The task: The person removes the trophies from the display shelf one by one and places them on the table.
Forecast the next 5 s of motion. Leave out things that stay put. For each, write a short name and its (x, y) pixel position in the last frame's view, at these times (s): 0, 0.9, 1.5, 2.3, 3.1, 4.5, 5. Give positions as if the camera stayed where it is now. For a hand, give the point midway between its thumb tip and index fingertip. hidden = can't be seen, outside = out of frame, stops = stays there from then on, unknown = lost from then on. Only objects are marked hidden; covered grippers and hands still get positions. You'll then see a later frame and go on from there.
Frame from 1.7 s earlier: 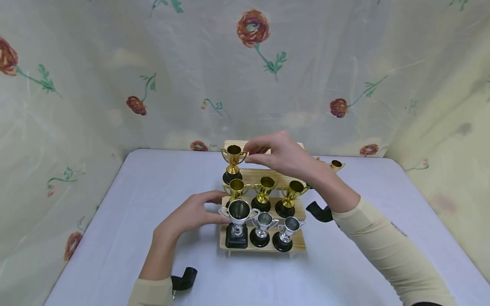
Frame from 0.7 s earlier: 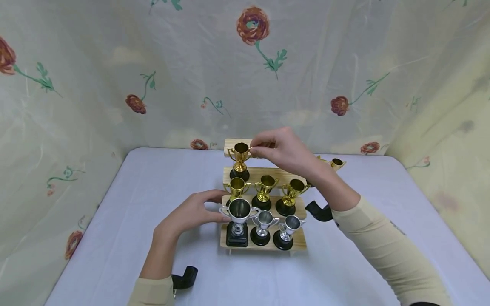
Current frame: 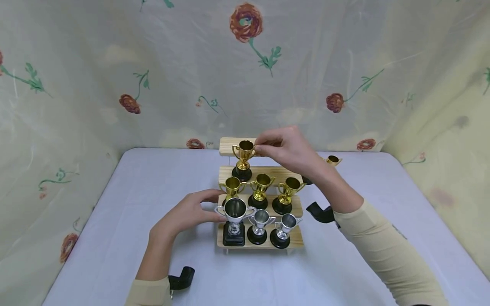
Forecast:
small copper-gold cup trophy with black base: (243, 160) (258, 160) (267, 162) (276, 163) (288, 162) (307, 162) (315, 161)
right hand: (263, 150) (278, 150) (286, 152) (296, 152) (309, 153) (328, 152) (336, 151)

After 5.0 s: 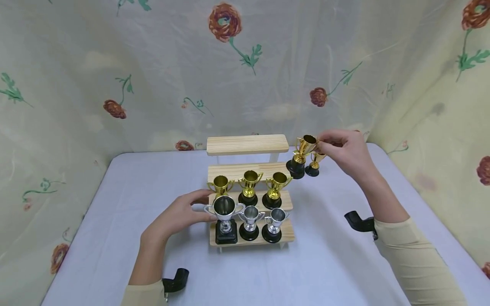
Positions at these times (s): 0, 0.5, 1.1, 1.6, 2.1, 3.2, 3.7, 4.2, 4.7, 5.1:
small copper-gold cup trophy with black base: (301, 155) (303, 158) (310, 162) (315, 165) (318, 166) (327, 168) (330, 168) (332, 168) stops
right hand: (320, 144) (323, 147) (327, 152) (331, 156) (333, 157) (341, 157) (343, 157) stops

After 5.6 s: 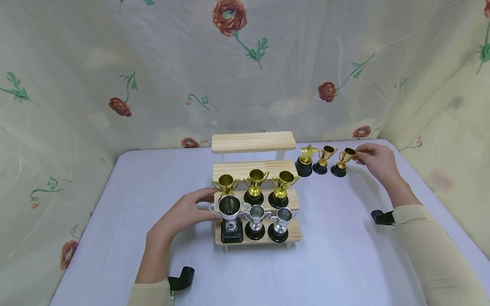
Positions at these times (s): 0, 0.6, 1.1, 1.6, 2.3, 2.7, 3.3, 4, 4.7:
right hand: (357, 152) (357, 151) (358, 152) (362, 149) (355, 152) (348, 155) (339, 155) (328, 156) (321, 164)

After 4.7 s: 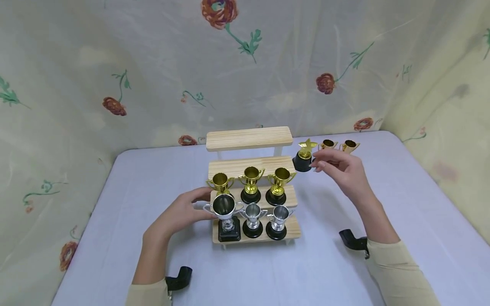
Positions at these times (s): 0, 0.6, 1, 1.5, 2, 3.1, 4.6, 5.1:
yellow-gold cup trophy with black base: (278, 186) (278, 186) (278, 186) (278, 186) (278, 186) (278, 190) (296, 179) (304, 174)
right hand: (320, 159) (316, 162) (310, 166) (309, 168) (306, 170) (299, 178) (318, 167) (326, 162)

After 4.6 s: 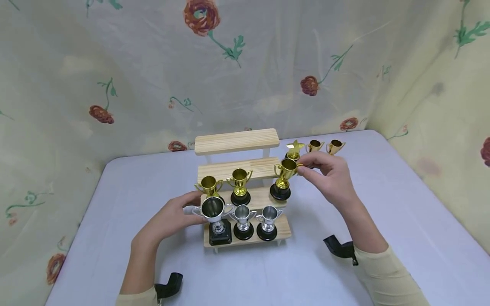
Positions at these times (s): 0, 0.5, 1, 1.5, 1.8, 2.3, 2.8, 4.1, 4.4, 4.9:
yellow-gold cup trophy with black base: (283, 179) (293, 174) (296, 173) (296, 171) (297, 169) (299, 166) (299, 170) stops
right hand: (304, 167) (312, 162) (314, 160) (313, 157) (314, 155) (316, 154) (314, 157) (315, 160) stops

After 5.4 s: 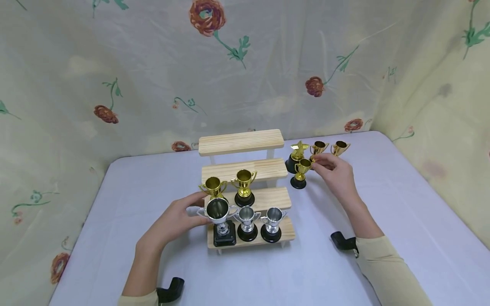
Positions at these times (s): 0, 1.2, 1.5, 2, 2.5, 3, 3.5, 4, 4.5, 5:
right hand: (317, 160) (311, 154) (305, 154) (295, 161) (288, 163) (281, 165) (276, 168) (268, 169) (263, 171) (262, 174)

